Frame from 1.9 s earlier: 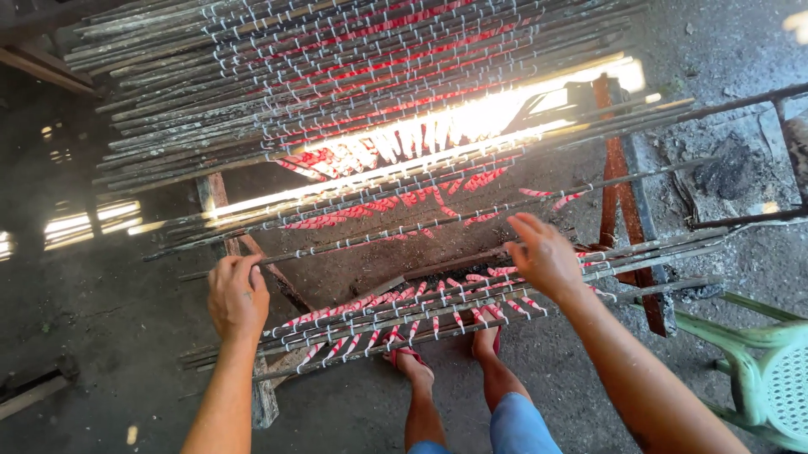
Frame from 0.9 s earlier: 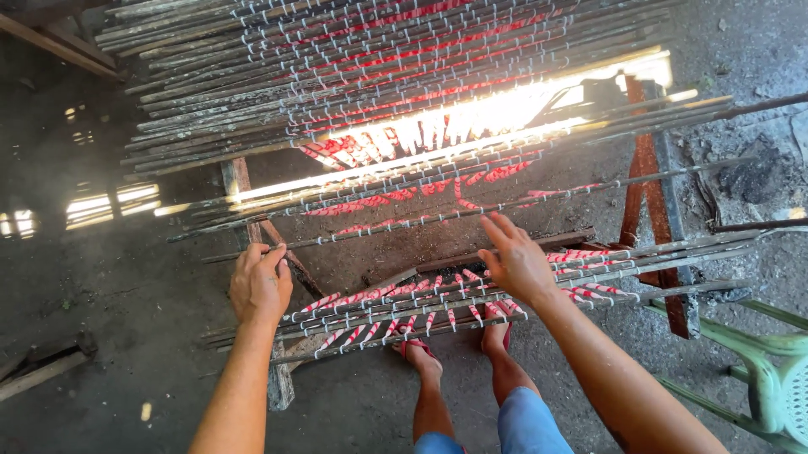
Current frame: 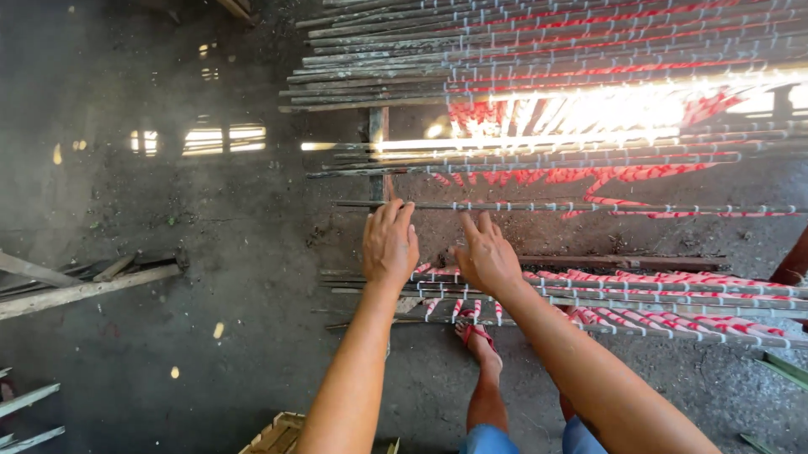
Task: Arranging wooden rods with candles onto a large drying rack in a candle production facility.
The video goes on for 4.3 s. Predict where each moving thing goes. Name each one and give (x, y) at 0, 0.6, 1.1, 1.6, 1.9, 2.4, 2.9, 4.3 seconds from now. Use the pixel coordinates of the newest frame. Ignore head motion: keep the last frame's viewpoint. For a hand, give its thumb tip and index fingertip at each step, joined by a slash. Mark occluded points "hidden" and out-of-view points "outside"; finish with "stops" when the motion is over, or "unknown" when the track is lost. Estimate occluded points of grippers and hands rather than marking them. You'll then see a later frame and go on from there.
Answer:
wooden rod with striped candles: (566, 207) (559, 208) (581, 207) (594, 210) (596, 210) (596, 210) (595, 209) (606, 210)
right hand: (457, 253)/(462, 209) (484, 251)/(500, 217) (496, 257)/(501, 225) (573, 249)/(583, 207) (594, 254)/(614, 213) (538, 256)/(541, 215) (538, 257)/(537, 233) (615, 244)/(636, 202)

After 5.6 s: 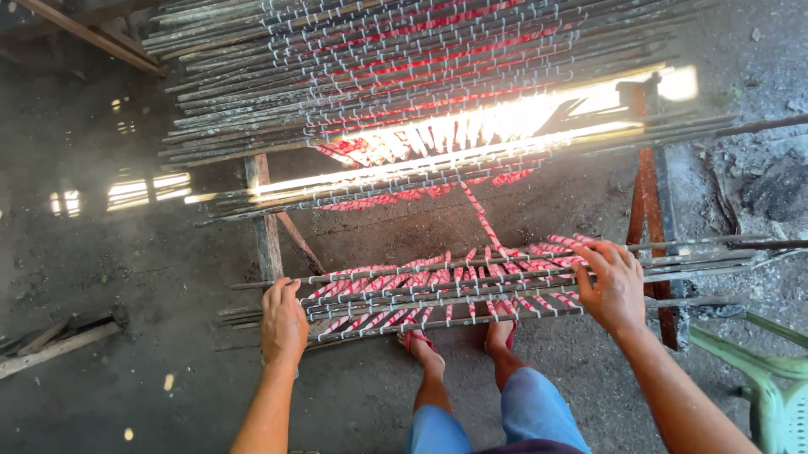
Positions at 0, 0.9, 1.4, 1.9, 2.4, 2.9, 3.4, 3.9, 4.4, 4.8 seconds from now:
wooden rod with striped candles: (480, 262) (474, 295) stops
red and white striped candle: (490, 235) (490, 235) (486, 250) (484, 249) (484, 248) (481, 245) (481, 246) (480, 245) (482, 247) hidden
left hand: (294, 300)/(298, 285) (442, 251)/(436, 244) (486, 246)/(485, 256) (484, 244)/(482, 254) (484, 245)/(484, 254) (482, 244)/(481, 253) (483, 246)/(482, 254) (483, 243)/(480, 253) (484, 244)/(481, 254) (450, 228)/(444, 233)
right hand: (576, 265)/(575, 247) (494, 225)/(493, 209) (475, 224)/(468, 222) (476, 221)/(471, 224) (474, 217)/(477, 221) (473, 215)/(474, 220) (472, 211)/(475, 219) (470, 212)/(475, 221) (470, 219)/(481, 221) (503, 228)/(500, 215)

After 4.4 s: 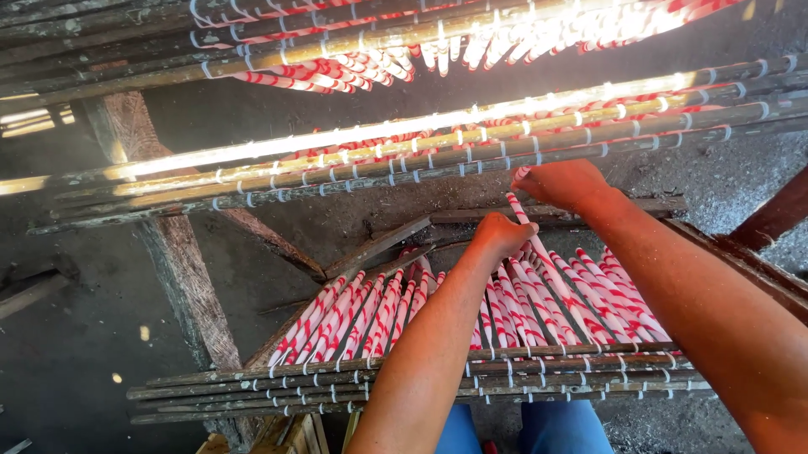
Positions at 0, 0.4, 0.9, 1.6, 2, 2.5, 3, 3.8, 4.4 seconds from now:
wooden rod with striped candles: hidden hidden (456, 172) (520, 211) (513, 210) (519, 217) (512, 209) (510, 209) (529, 210)
left hand: (534, 230)/(527, 244) (495, 229)/(478, 225) (195, 243)/(162, 196) (226, 243)/(220, 234) (227, 246)/(222, 238) (228, 244)/(227, 237) (229, 245)/(229, 240) (229, 240)/(228, 240) (232, 235)/(229, 233)
right hand: (517, 192)/(532, 194) (573, 215)/(570, 189) (733, 180)/(775, 108) (634, 259)/(663, 189) (721, 250)/(772, 183) (573, 275)/(594, 211) (643, 257)/(695, 195) (560, 260)/(595, 204) (470, 271)/(485, 204)

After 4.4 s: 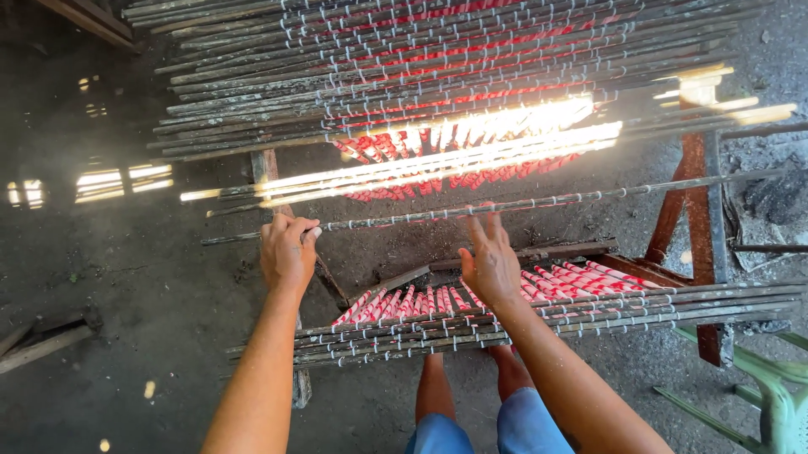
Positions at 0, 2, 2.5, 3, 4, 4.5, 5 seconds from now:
wooden rod with striped candles: (492, 208) (462, 265) (490, 315) hidden hidden hidden hidden
wooden rod with striped candles: hidden hidden hidden (454, 182) (507, 218) stops
left hand: (319, 233)/(316, 233) (322, 277)/(320, 275) (315, 300)/(306, 284) (323, 218)/(318, 208) (338, 242)/(336, 238) (337, 234)/(336, 232) (338, 235)/(336, 234)

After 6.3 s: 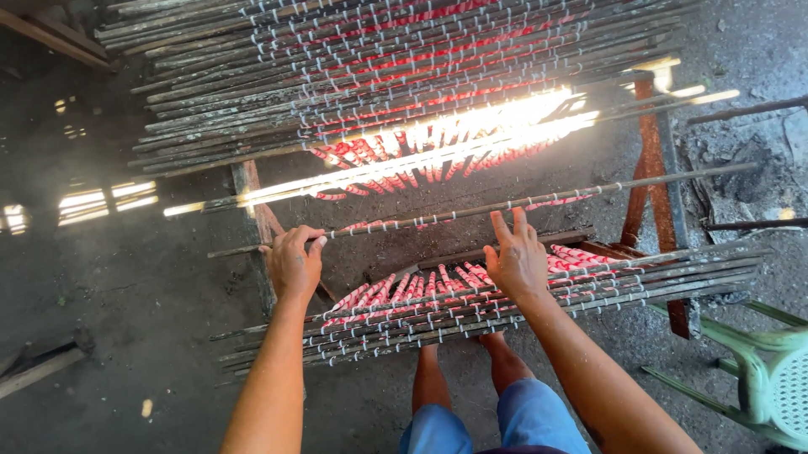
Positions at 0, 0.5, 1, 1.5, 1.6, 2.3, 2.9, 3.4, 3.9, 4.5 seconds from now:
wooden rod with striped candles: (480, 209) (484, 209) (481, 208) (473, 208) (471, 208) (459, 212) (460, 211) (462, 212) stops
left hand: (324, 241)/(321, 238) (322, 239)/(321, 238) (324, 240)/(321, 239) (330, 236)/(319, 237) (329, 236)/(319, 237) (307, 236)/(313, 230) (309, 237)/(315, 230) (343, 229)/(339, 219) (402, 224)/(389, 224) (424, 216)/(403, 223)
right hand: (487, 251)/(493, 214) (446, 254)/(446, 212) (442, 260)/(445, 227) (417, 259)/(421, 214) (417, 261)/(423, 212) (351, 276)/(345, 230) (359, 266)/(354, 225) (424, 233)/(428, 217) (433, 225)/(434, 220) (438, 225)/(440, 226)

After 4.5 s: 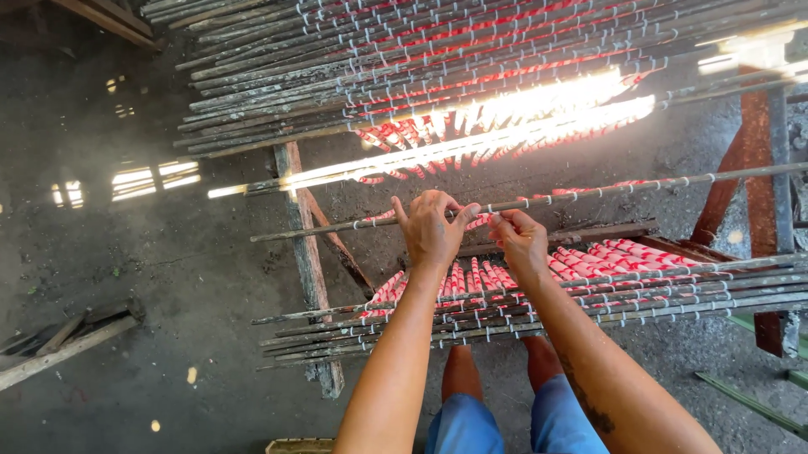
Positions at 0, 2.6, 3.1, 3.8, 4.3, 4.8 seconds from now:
wooden rod with striped candles: (521, 203) (546, 255) stops
wooden rod with striped candles: hidden (481, 162) (487, 162) (536, 182) (539, 179) (543, 178)
left hand: (480, 207)/(456, 214) (338, 237)/(326, 208) (346, 200)/(346, 194) (337, 220)/(338, 213) stops

